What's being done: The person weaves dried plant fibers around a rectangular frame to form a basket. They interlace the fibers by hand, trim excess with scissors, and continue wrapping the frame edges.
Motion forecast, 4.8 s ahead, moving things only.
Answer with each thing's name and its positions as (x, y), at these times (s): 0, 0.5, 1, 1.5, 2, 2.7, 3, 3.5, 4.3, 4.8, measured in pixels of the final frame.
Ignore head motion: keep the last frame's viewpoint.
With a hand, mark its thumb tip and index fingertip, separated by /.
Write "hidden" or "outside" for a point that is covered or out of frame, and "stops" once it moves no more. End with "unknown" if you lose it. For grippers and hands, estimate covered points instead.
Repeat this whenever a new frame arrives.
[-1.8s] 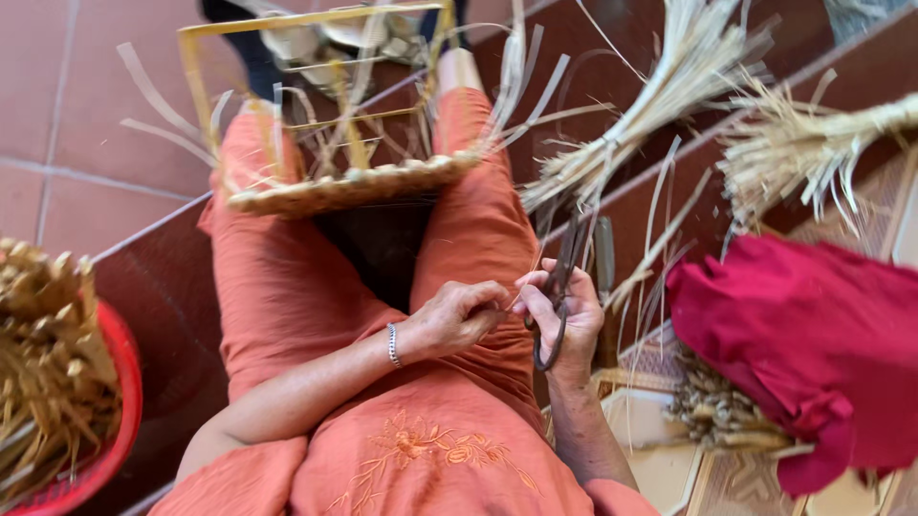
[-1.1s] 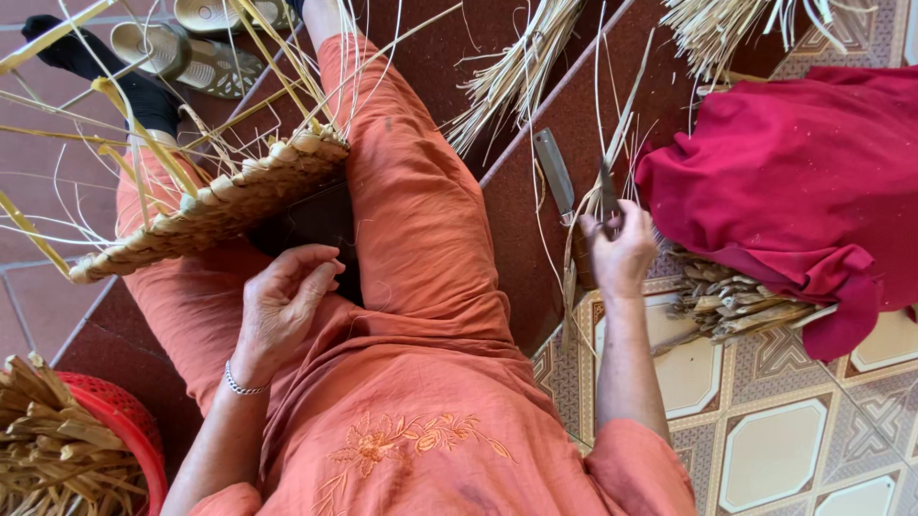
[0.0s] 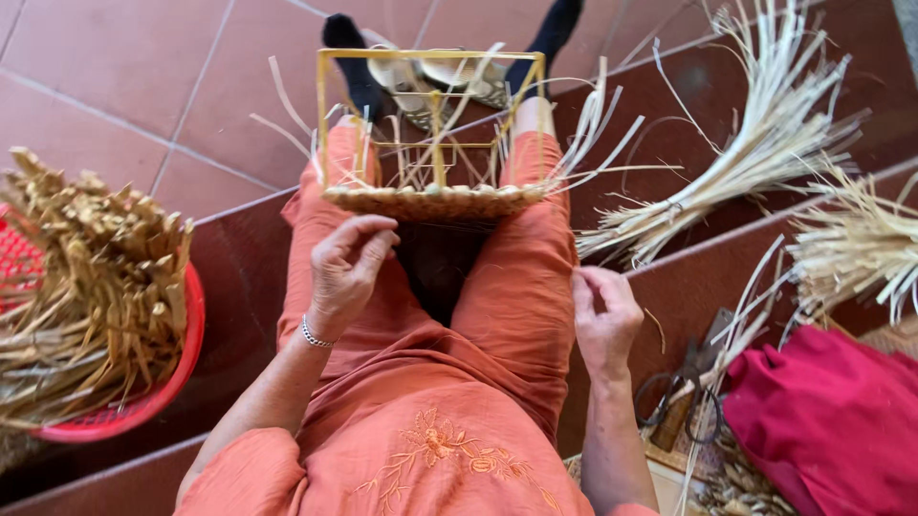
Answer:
yellow rectangular basket frame with woven base: (433, 146) (428, 147) (430, 158) (434, 145) (360, 110) (487, 41) (542, 4) (488, 146) (452, 167) (451, 159)
left hand: (387, 238)/(391, 226) (333, 197)/(336, 192) (341, 187)/(352, 191) (336, 163)/(349, 166) (207, 109)/(233, 131) (327, 109)/(355, 111) (425, 196)/(430, 176) (402, 211)/(404, 181) (371, 251)/(357, 227) (424, 232)/(443, 231)
right hand: (577, 279)/(581, 271) (543, 202)/(545, 192) (542, 187)/(541, 187) (581, 198)/(571, 189) (526, 185)/(506, 199) (722, 58)/(680, 76) (540, 56)/(557, 84) (393, 242)/(407, 189) (518, 242)/(540, 215) (513, 216)/(518, 215)

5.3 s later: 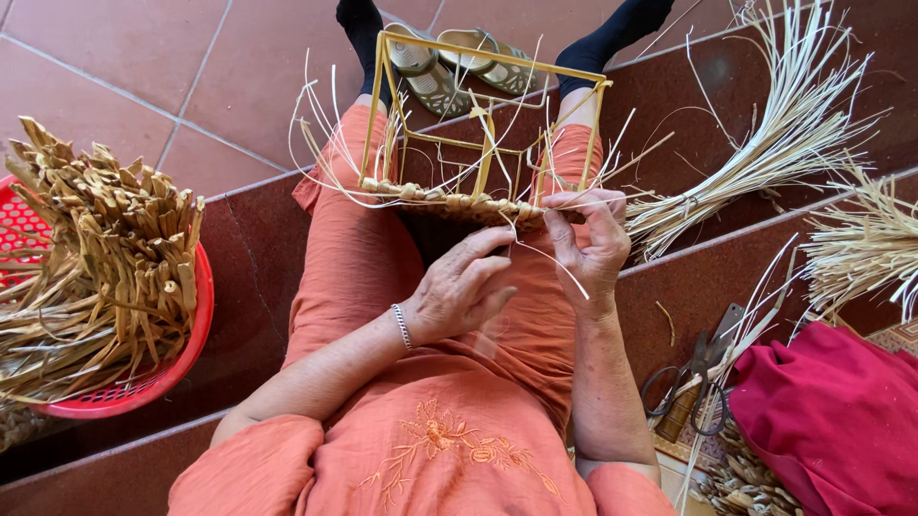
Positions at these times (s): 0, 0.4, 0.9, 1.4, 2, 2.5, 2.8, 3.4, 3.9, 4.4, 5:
left hand: (504, 286)/(502, 261) (515, 249)/(532, 230) (556, 186)/(524, 181) (495, 190)/(499, 178) (507, 186)/(506, 170) (512, 172)/(514, 107) (516, 182)/(518, 139) (527, 185)/(525, 181) (529, 189)/(523, 185) (526, 189)/(523, 188) (521, 189)/(519, 186)
right hand: (547, 210)/(551, 203) (536, 217)/(547, 215) (507, 216)/(534, 209) (518, 208)/(524, 211) (534, 197)/(541, 191) (525, 193)/(554, 153) (529, 214)/(547, 198) (544, 175)/(558, 162) (575, 194)/(568, 199) (598, 185)/(592, 178) (618, 184)/(615, 178)

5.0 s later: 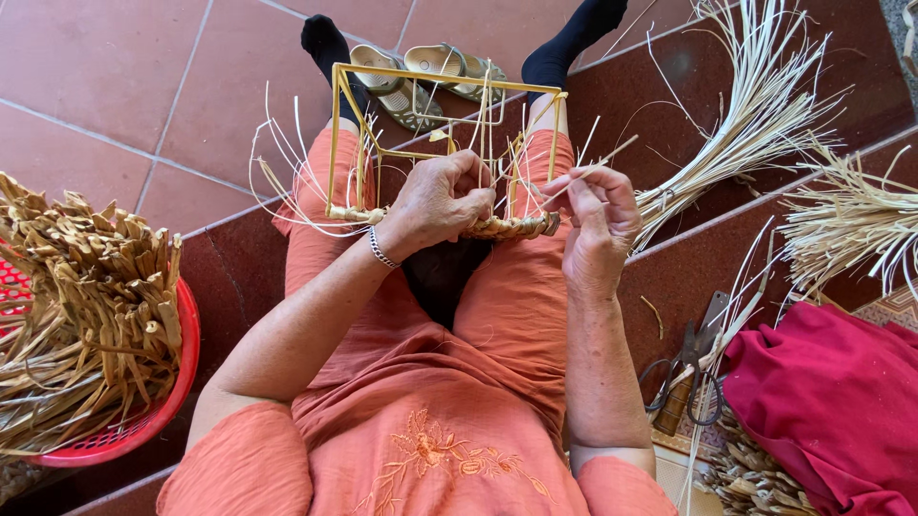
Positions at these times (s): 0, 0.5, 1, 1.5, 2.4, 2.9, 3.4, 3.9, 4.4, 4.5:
left hand: (488, 195)/(486, 192) (488, 195)/(487, 192) (487, 194)/(488, 192) (488, 192)/(494, 191) (488, 193)/(484, 164) (492, 178)/(485, 161) (482, 183)/(485, 167) (466, 192)/(466, 151) (466, 184)/(472, 154) (461, 186)/(470, 158)
right hand: (581, 182)/(578, 177) (630, 190)/(634, 183) (603, 214)/(590, 190) (521, 220)/(523, 209) (517, 194)/(523, 185) (512, 196)/(529, 190) (485, 194)/(483, 171) (485, 202)/(470, 172) (486, 202)/(478, 175) (488, 203)/(479, 177)

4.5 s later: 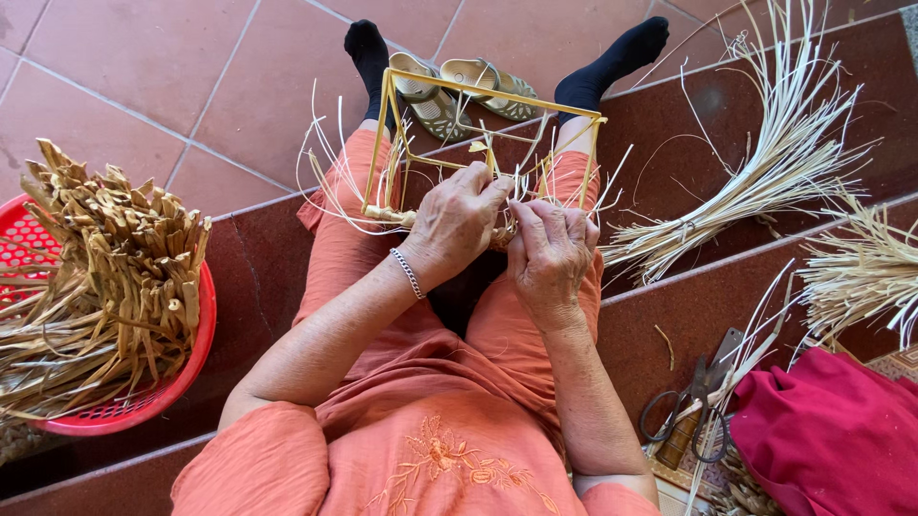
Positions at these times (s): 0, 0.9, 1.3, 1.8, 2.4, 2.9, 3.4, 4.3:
left hand: (496, 206)/(509, 181) (446, 176)/(441, 177) (479, 144)/(480, 130) (491, 129)/(484, 131) (497, 124)/(498, 114) (504, 129)/(502, 125) (518, 141)/(499, 127) (522, 107)/(519, 91)
right hand: (521, 226)/(516, 201) (514, 213)/(519, 197) (493, 175)/(499, 155) (500, 178)/(514, 150) (497, 177)/(502, 146) (500, 160)/(493, 142) (496, 185)/(479, 185) (588, 121)/(600, 98)

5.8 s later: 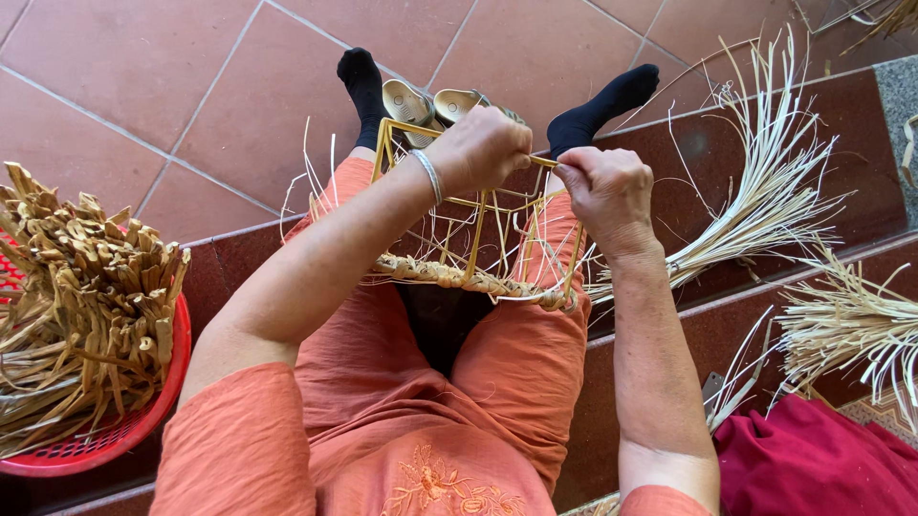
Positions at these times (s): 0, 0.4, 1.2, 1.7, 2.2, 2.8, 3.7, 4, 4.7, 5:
yellow rectangular basket frame with woven base: (480, 222) (481, 221) (469, 227) (473, 220) (478, 222) (483, 225) (484, 207) (498, 207) (487, 207) (482, 213)
left hand: (519, 158)/(513, 157) (538, 158)/(528, 159) (534, 163)/(527, 163) (435, 85)/(435, 89) (448, 129)/(444, 141) (445, 127)/(450, 126) (384, 174)/(391, 176) (379, 179)/(354, 129) (396, 114)/(417, 116) (402, 129)/(412, 143)
right hand: (556, 165)/(565, 162) (555, 164)/(567, 163) (582, 228)/(567, 226) (581, 221)/(576, 228) (596, 200)/(602, 173) (596, 161)/(588, 158) (615, 143)/(598, 135) (614, 142)/(593, 134) (613, 146)/(593, 138) (615, 148)/(592, 146)

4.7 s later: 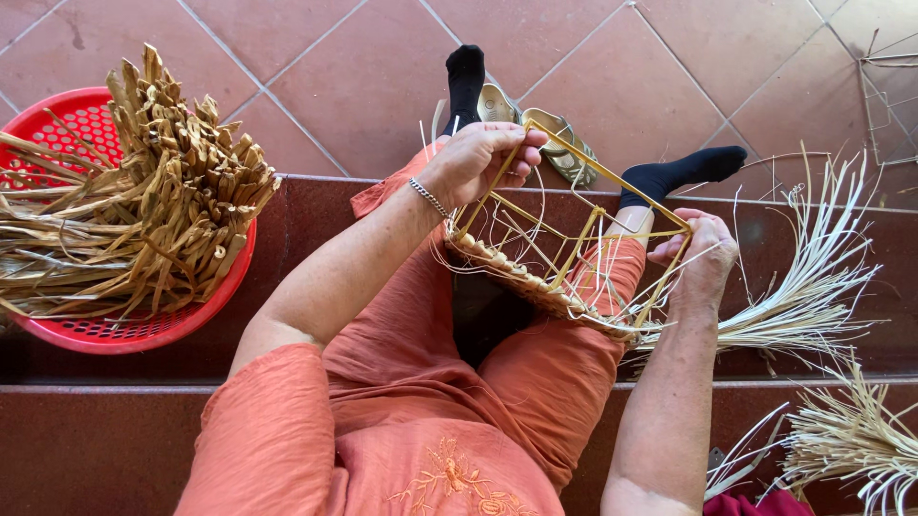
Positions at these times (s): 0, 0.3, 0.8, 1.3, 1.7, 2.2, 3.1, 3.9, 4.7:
left hand: (519, 133)/(537, 140) (522, 148)/(524, 163) (483, 220)/(486, 164) (551, 289)/(533, 286) (537, 271)/(530, 260) (492, 281)/(495, 270) (456, 274)/(456, 246) (516, 216)/(525, 199) (542, 235)/(544, 230)
right hand: (700, 224)/(682, 210) (701, 226)/(679, 216) (693, 233)/(680, 221) (687, 230)/(669, 222) (697, 233)/(689, 228) (527, 323)/(542, 305) (535, 273)/(583, 250) (531, 271)/(537, 236) (518, 264)/(559, 244)

